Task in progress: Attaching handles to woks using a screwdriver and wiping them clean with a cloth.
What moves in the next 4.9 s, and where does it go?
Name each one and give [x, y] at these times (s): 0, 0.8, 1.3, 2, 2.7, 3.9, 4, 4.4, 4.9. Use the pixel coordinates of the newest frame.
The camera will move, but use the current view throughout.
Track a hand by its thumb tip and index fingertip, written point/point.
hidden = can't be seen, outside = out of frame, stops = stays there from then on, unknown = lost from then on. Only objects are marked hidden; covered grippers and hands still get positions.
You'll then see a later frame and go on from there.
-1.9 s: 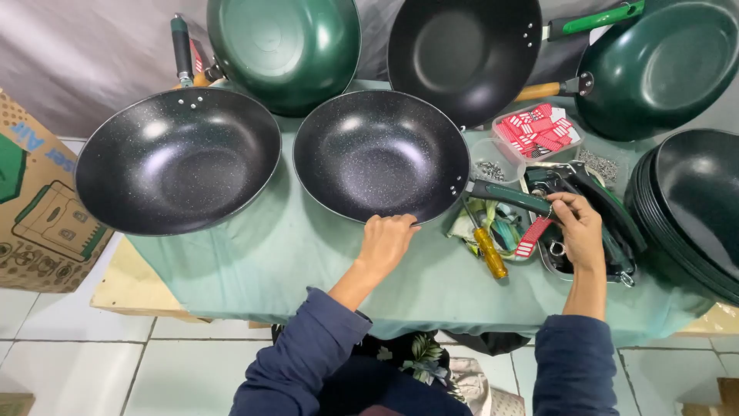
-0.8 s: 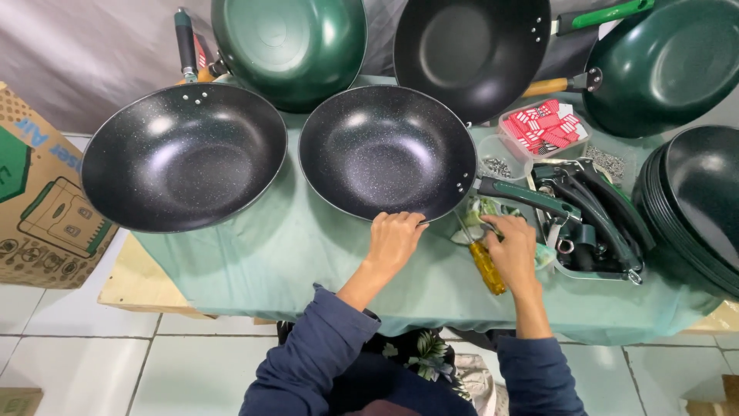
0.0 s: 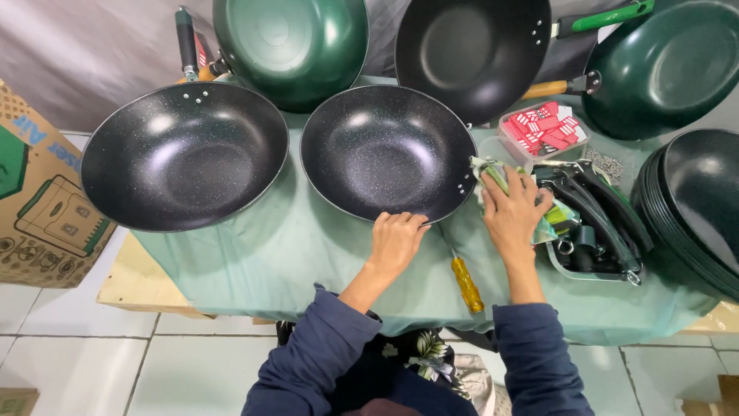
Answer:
green patterned cloth: [520, 199] [532, 199] [539, 196] [511, 188] [502, 185] [538, 190] [541, 190] [537, 187] [495, 194]
yellow-handled screwdriver: [463, 276] [476, 275] [510, 237] hidden hidden [508, 236] stops
left hand: [425, 226]/[424, 222] [485, 269]/[482, 261] [505, 241]/[502, 234] [407, 226]/[401, 222] [403, 226]/[400, 223] [403, 228]/[401, 224] [404, 228]/[401, 224] [404, 227]/[401, 224] [424, 217]/[416, 215]
right hand: [486, 188]/[486, 178] [521, 184]/[524, 176] [527, 183]/[531, 174] [486, 179]/[491, 170] [492, 180]/[494, 171] [524, 175]/[529, 181] [530, 174]/[535, 183] [525, 178]/[530, 175] [498, 199]/[500, 187]

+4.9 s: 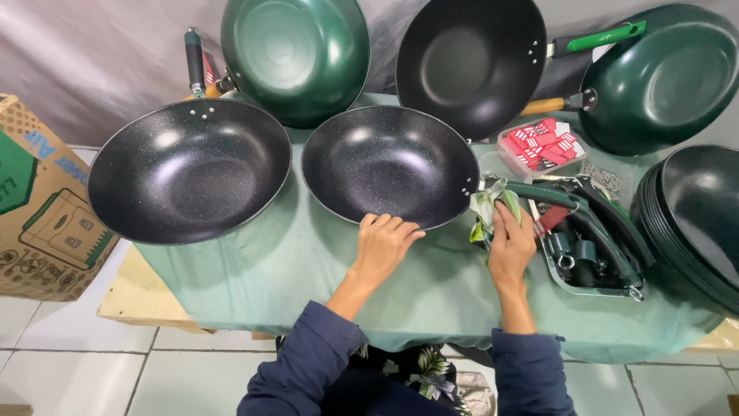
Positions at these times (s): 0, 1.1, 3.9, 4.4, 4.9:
green wok with speckled black interior and dark handle: [390, 169] [472, 183] [415, 171] [416, 173] [413, 177]
green patterned cloth: [492, 209] [643, 70] [476, 38] stops
left hand: [423, 232]/[415, 230] [431, 120]/[433, 132] [439, 66]/[443, 81] [439, 72]/[440, 83] [432, 77]/[433, 83]
right hand: [496, 214]/[498, 203] [671, 38]/[736, 22] outside outside outside

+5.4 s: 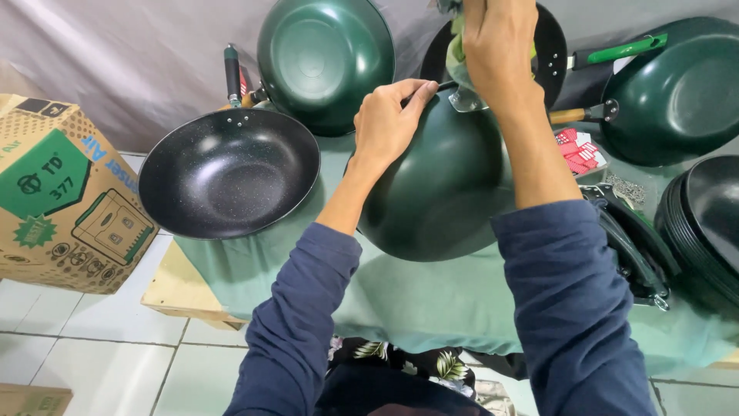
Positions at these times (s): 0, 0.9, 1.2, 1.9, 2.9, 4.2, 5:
green wok with speckled black interior and dark handle: [439, 173] [476, 155] [475, 155] [467, 153] [445, 160] [441, 157] [418, 135]
green patterned cloth: [464, 52] [379, 74] [365, 75] [352, 81] [420, 116] [420, 105] [393, 175]
left hand: [432, 84]/[433, 89] [375, 145]/[384, 139] [371, 157]/[383, 171] [365, 163]/[371, 181] [348, 187]/[356, 175] [341, 166]/[346, 150] [324, 135]/[336, 143]
right hand: outside [368, 101]/[354, 57] [337, 96]/[325, 55] [340, 96]/[315, 63] [377, 144]/[390, 103] [369, 115]/[391, 94] [369, 193]/[378, 179]

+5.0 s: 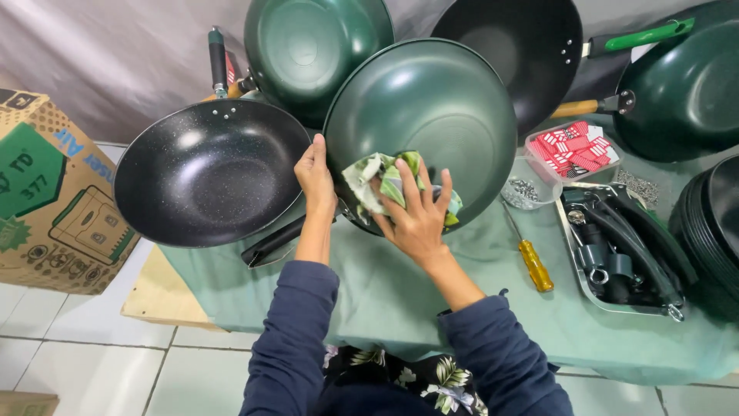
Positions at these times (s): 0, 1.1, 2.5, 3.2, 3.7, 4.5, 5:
green wok with speckled black interior and dark handle: [421, 136] [436, 140] [438, 145] [433, 141] [434, 136] [433, 140] [426, 135]
green patterned cloth: [395, 185] [504, 183] [524, 188] [537, 106] [373, 185] [399, 106] [527, 84]
left hand: [319, 137]/[332, 145] [336, 155]/[352, 156] [329, 157]/[345, 158] [330, 159]/[338, 146] [307, 165]/[335, 150] [320, 163]/[337, 146] [329, 156]/[332, 142]
right hand: [368, 206]/[378, 189] [490, 196]/[506, 173] [509, 206]/[523, 179] [541, 115]/[543, 92] [339, 205]/[333, 199] [347, 122]/[354, 115] [536, 91]/[528, 79]

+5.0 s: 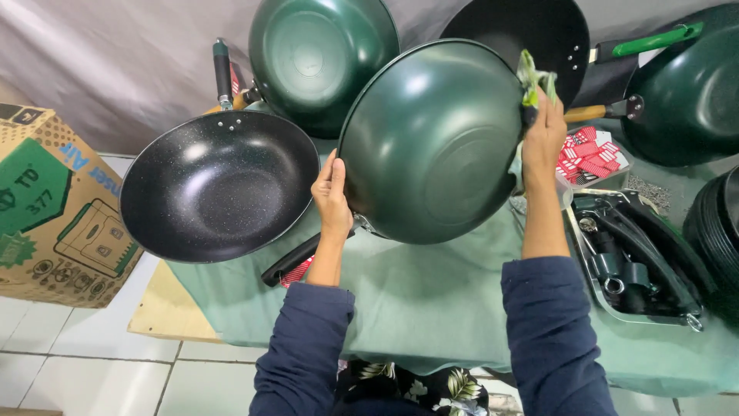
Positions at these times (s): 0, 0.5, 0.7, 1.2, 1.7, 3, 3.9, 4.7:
green patterned cloth: [533, 88] [535, 174] [501, 171] [495, 171] [415, 224] [506, 181] [474, 178] [554, 171]
right hand: [543, 95]/[535, 83] [545, 175]/[539, 159] [488, 191]/[490, 170] [485, 195]/[488, 170] [383, 243]/[384, 241] [499, 191]/[505, 169] [484, 196]/[496, 171] [536, 176]/[585, 178]

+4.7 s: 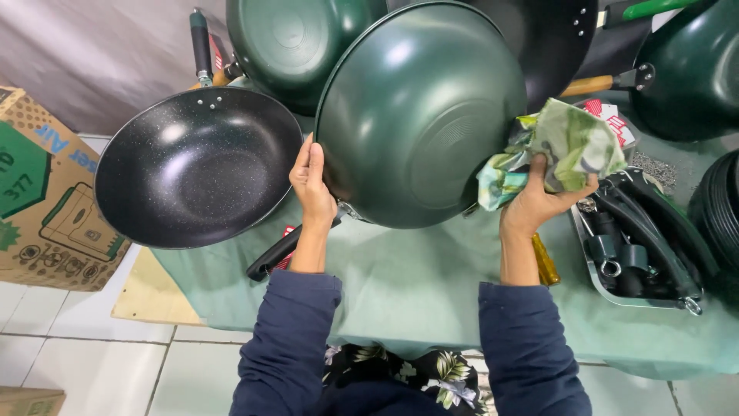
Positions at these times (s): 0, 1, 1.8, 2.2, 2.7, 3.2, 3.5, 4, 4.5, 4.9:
green patterned cloth: [554, 150] [502, 153] [540, 90] [440, 128] [496, 21] [351, 107] [415, 46] [392, 165] [382, 166] [385, 98]
left hand: [314, 147]/[315, 130] [314, 145]/[316, 128] [315, 146]/[316, 130] [319, 146]/[320, 131] [320, 144]/[319, 129] [312, 144]/[325, 127] [295, 148]/[328, 127] stops
right hand: [535, 156]/[587, 158] [502, 179]/[537, 157] [556, 91]/[583, 87] [399, 177]/[414, 138] [479, 31]/[490, 4] [310, 132]/[318, 134] [366, 50]/[367, 44] [368, 198]/[360, 190] [350, 192]/[346, 191] [343, 134]/[337, 125]

